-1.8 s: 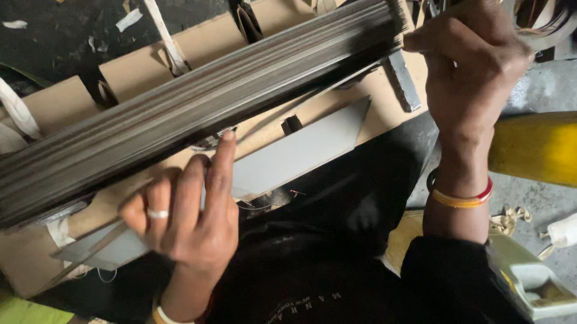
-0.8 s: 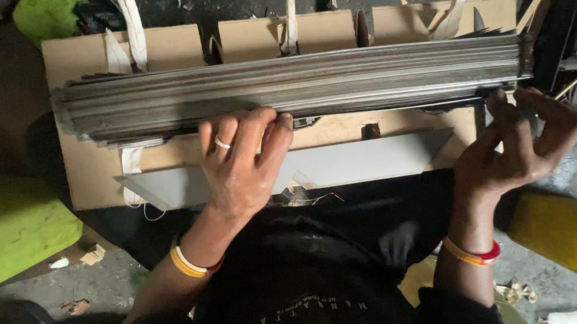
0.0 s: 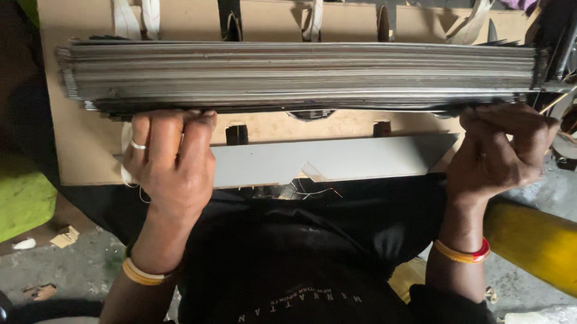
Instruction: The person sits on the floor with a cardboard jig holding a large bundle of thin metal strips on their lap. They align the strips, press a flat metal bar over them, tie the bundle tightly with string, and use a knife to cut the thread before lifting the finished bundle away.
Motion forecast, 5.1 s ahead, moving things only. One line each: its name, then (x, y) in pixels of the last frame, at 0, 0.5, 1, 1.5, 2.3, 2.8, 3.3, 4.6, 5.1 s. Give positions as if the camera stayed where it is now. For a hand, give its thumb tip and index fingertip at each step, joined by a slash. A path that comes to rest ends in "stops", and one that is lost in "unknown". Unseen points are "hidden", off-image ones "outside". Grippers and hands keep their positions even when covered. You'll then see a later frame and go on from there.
thin grey notched metal strip: (305, 155) (305, 155) (305, 155) (300, 156) (337, 159) (295, 117) (293, 112) (300, 108) hidden
left hand: (205, 110)/(207, 123) (195, 110)/(198, 122) (207, 112)/(197, 126) (301, 175)/(287, 131) (167, 144)/(162, 148) (94, 102)/(97, 109) (148, 116)/(126, 110) (173, 110)/(177, 121) (274, 163)/(253, 131)
right hand: (461, 118)/(461, 124) (457, 118)/(456, 125) (454, 116)/(449, 116) (325, 170)/(334, 134) (370, 161)/(364, 154) (340, 126)/(338, 112) (362, 114)/(372, 109) (388, 119)/(381, 118) (318, 181)/(327, 143)

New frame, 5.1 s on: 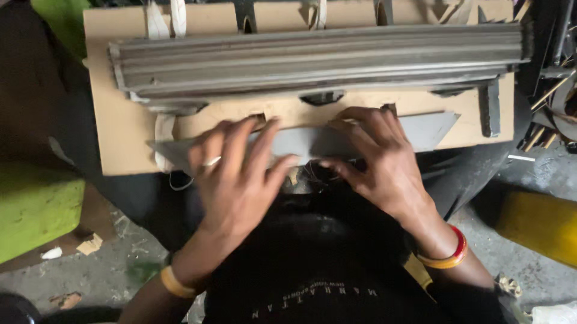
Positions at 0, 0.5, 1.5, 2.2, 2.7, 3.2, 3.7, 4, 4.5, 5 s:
rust-stained notched metal strip: (314, 142) (315, 142) (346, 123) (372, 84) (372, 84) (324, 92) (323, 92) (321, 92) (320, 94) hidden
left hand: (290, 151)/(270, 119) (308, 159)/(288, 126) (283, 145)/(292, 128) (312, 114)/(327, 98) (317, 102)/(334, 83) (303, 97)/(305, 99) (245, 101)/(248, 99) (235, 103)/(238, 109) (234, 106)/(234, 119) (306, 168)/(295, 124)
right hand: (331, 166)/(338, 128) (328, 163)/(337, 121) (475, 98)/(479, 111) (518, 86)/(518, 82) (505, 88)/(505, 90) (488, 109)/(482, 104) (470, 104)/(465, 101) (458, 97)/(460, 98) (458, 100)/(454, 101) (337, 158)/(345, 121)

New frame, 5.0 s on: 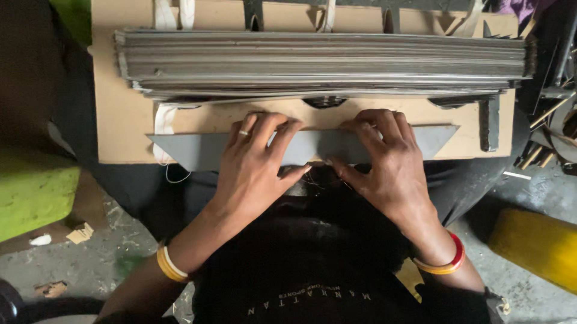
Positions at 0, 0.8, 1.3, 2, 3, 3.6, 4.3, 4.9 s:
thin grey notched metal strip: (316, 146) (318, 144) (303, 107) (314, 102) (321, 95) (315, 96) (316, 99) hidden
left hand: (303, 170)/(296, 125) (235, 146)/(236, 134) (152, 88)/(149, 94) (147, 115)/(148, 129) (300, 112)/(304, 103) (200, 97)/(201, 105) (206, 99)/(206, 109) (304, 164)/(288, 125)
right hand: (335, 162)/(345, 126) (376, 154)/(378, 148) (347, 123)/(351, 110) (375, 102)/(380, 116) (369, 94)/(373, 98) (403, 100)/(400, 108) (412, 118)/(403, 115) (327, 166)/(337, 126)

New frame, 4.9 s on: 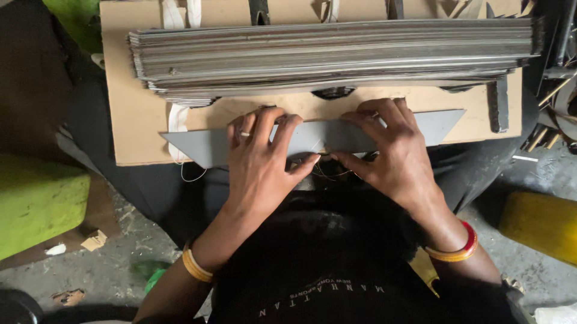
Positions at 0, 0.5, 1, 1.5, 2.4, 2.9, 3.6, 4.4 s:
thin grey notched metal strip: (322, 135) (321, 136) (342, 118) (360, 98) (331, 93) (329, 91) (330, 92) hidden
left hand: (314, 157)/(297, 119) (304, 157)/(301, 122) (304, 137)/(314, 115) (331, 105)/(349, 88) (319, 91)/(311, 104) (245, 95)/(250, 98) (244, 98)/(244, 113) (312, 159)/(307, 122)
right hand: (338, 157)/(345, 117) (337, 144)/(359, 117) (493, 93)/(488, 96) (518, 92)/(510, 82) (488, 99)/(485, 98) (474, 92)/(476, 91) (482, 104)/(469, 95) (344, 150)/(366, 117)

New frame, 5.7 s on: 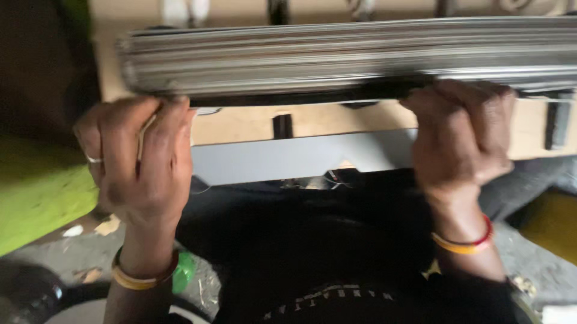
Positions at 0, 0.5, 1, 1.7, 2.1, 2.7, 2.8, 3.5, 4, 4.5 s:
thin grey notched metal strip: (343, 150) (343, 150) (343, 150) (343, 150) (343, 150) (345, 147) (332, 150) (390, 99) (369, 99) (355, 99)
left hand: (189, 110)/(185, 103) (203, 104)/(203, 112) (214, 100)/(212, 110) (222, 101)/(221, 110) (310, 145)/(297, 115) (324, 173)/(308, 130) (311, 171)/(306, 137) (342, 113)/(342, 98) (345, 99)/(361, 92) (343, 98)/(343, 99)
right hand: (418, 101)/(416, 96) (418, 87)/(424, 104) (426, 88)/(425, 93) (433, 99)/(428, 101) (376, 153)/(393, 112) (359, 166)/(377, 133) (370, 162)/(374, 134) outside (568, 111)/(571, 103) (559, 106)/(547, 106)

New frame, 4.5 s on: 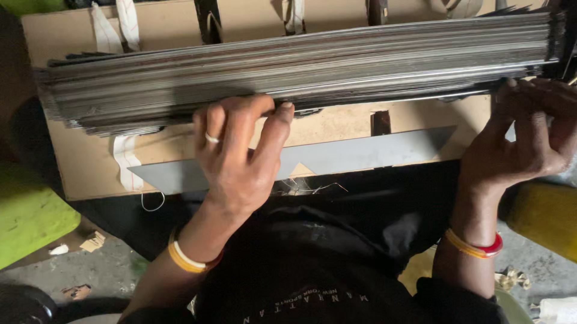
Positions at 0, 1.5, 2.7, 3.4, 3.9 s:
thin grey notched metal strip: (299, 157) (299, 157) (299, 157) (308, 152) (314, 139)
left hand: (285, 108)/(283, 110) (211, 118)/(217, 124) (184, 130)/(186, 125) (295, 148)/(283, 121) (286, 144)/(290, 124)
right hand: (512, 101)/(500, 101) (470, 100)/(472, 101) (414, 114)/(427, 91) (368, 156)/(371, 121) (386, 135)/(395, 128)

